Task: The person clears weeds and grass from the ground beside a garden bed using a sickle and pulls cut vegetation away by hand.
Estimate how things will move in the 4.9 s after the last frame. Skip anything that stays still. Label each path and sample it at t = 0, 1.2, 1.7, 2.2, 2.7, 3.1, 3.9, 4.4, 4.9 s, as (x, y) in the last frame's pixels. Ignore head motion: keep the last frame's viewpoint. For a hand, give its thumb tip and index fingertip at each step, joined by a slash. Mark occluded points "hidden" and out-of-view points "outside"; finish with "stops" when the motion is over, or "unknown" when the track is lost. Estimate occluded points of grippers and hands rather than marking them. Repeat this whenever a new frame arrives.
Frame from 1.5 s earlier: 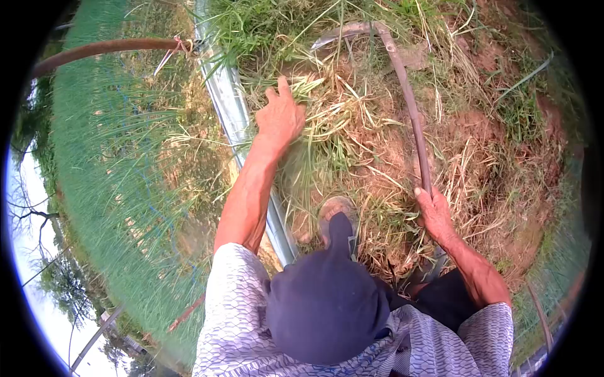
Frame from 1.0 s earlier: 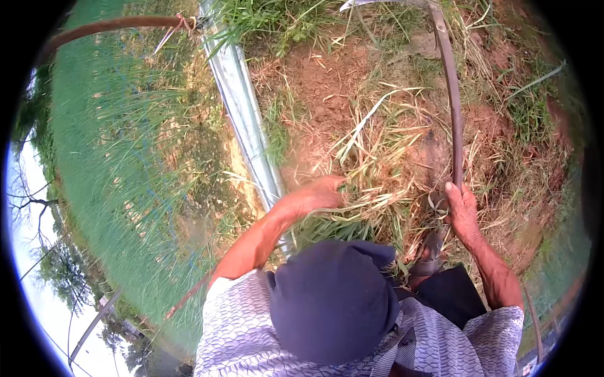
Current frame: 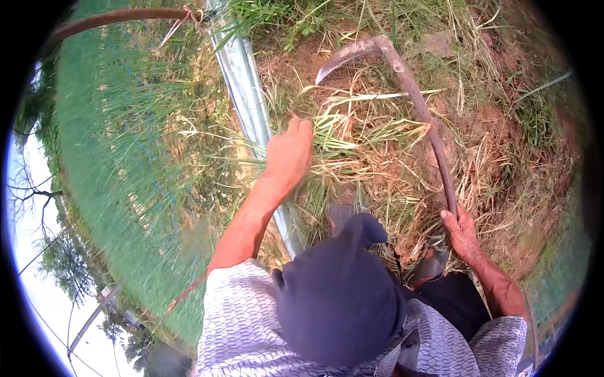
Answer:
sickle with long wooden handle: (427, 118) (501, 133) (511, 146) (522, 172) (520, 179) (524, 182) (522, 184) (517, 129) (493, 103)
large bunch of cut green grass: (321, 151) (370, 104) (365, 211) (403, 191) stops
left hand: (303, 142)/(303, 133) (365, 74)/(365, 52) (382, 231)/(389, 224) (423, 52)/(427, 33) (437, 89)/(425, 77) (448, 83)/(448, 81) (440, 11)/(429, 10) (443, 24)/(443, 5) (438, 28)/(426, 23)
right hand: (441, 212)/(443, 213) (494, 225)/(491, 232) (506, 243)/(502, 252) (491, 261)/(486, 264) (492, 255)/(488, 261) (492, 258)/(487, 262) (492, 257)/(487, 257) (502, 192)/(493, 201) (481, 154)/(473, 164)

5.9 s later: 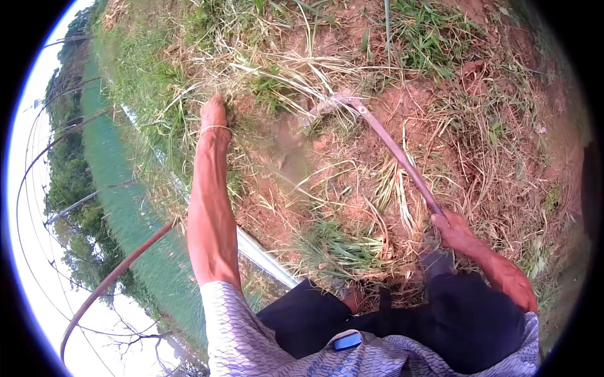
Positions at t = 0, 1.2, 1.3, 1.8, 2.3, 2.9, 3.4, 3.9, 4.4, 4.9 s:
sickle with long wooden handle: (394, 149) (415, 122) (412, 142) (393, 85) (423, 114) (209, 116) (222, 86) (209, 81) (305, 66) (247, 122)
small tuft of weeds: hidden hidden hidden hidden hidden hidden (211, 169) (211, 169) (207, 154) (218, 171)
left hand: (221, 96)/(227, 99) (325, 213)/(319, 193) (322, 211)/(316, 190) (282, 170)/(273, 148) (278, 245)/(280, 230) (294, 245)/(295, 239) (280, 263)/(284, 255) (211, 266)/(220, 252) (225, 162)/(222, 150) (224, 176)/(223, 177)
right hand: (436, 216)/(435, 219) (454, 218)/(454, 216) (454, 225)/(457, 220) (429, 187)/(441, 185) (454, 246)/(465, 248) (271, 198)/(300, 197) (266, 117)/(282, 117) (253, 116)/(265, 116) (350, 135)/(366, 137) (284, 148)/(298, 148)

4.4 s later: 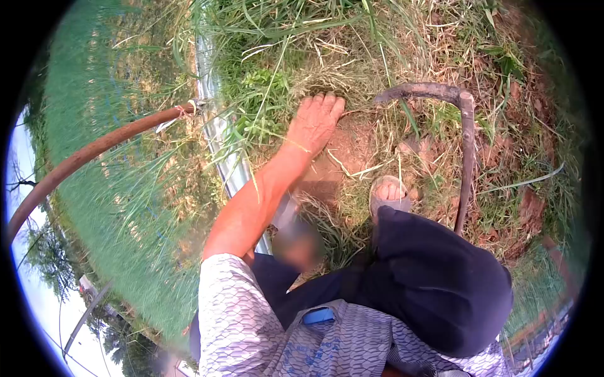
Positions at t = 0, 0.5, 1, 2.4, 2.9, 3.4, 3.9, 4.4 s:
sickle with long wooden handle: (469, 151) (399, 117) (391, 118) (478, 84) (469, 57) (467, 58) (492, 56) (495, 66)
small tuft of weeds: (323, 85) (304, 109) (300, 111) (337, 168) stops
handful of long grass and pale stalks: hidden hidden hidden outside outside (330, 0) (336, 13) (335, 16)
left hand: (331, 116)/(341, 100) (303, 120)/(299, 119) (304, 127)/(300, 128) (329, 53)/(322, 30) (406, 10)/(417, 2) (363, 6)/(364, 3) (374, 13)/(374, 11) (370, 16)/(372, 14)
right hand: (446, 230)/(447, 235) (422, 203)/(421, 204) (415, 203)/(421, 202) (454, 172)/(449, 180) (460, 124)/(452, 138) (456, 123)/(445, 138) (472, 109)/(458, 120) (470, 105)/(460, 117)

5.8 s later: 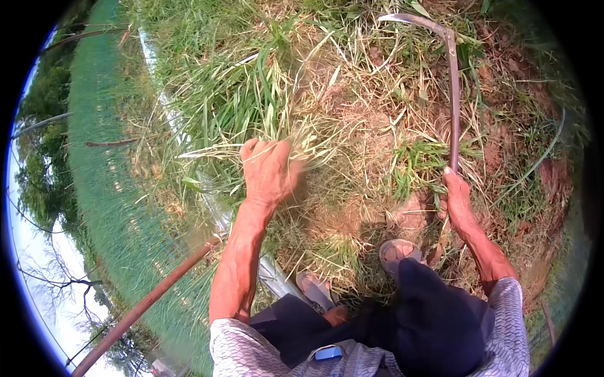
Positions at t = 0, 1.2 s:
sickle with long wooden handle: (454, 99) (408, 136)
handful of long grass and pale stalks: (269, 146) (296, 195)
left hand: (307, 160)/(288, 159) (302, 146)/(300, 143)
right hand: (448, 168)/(445, 183) (427, 222)/(429, 224)

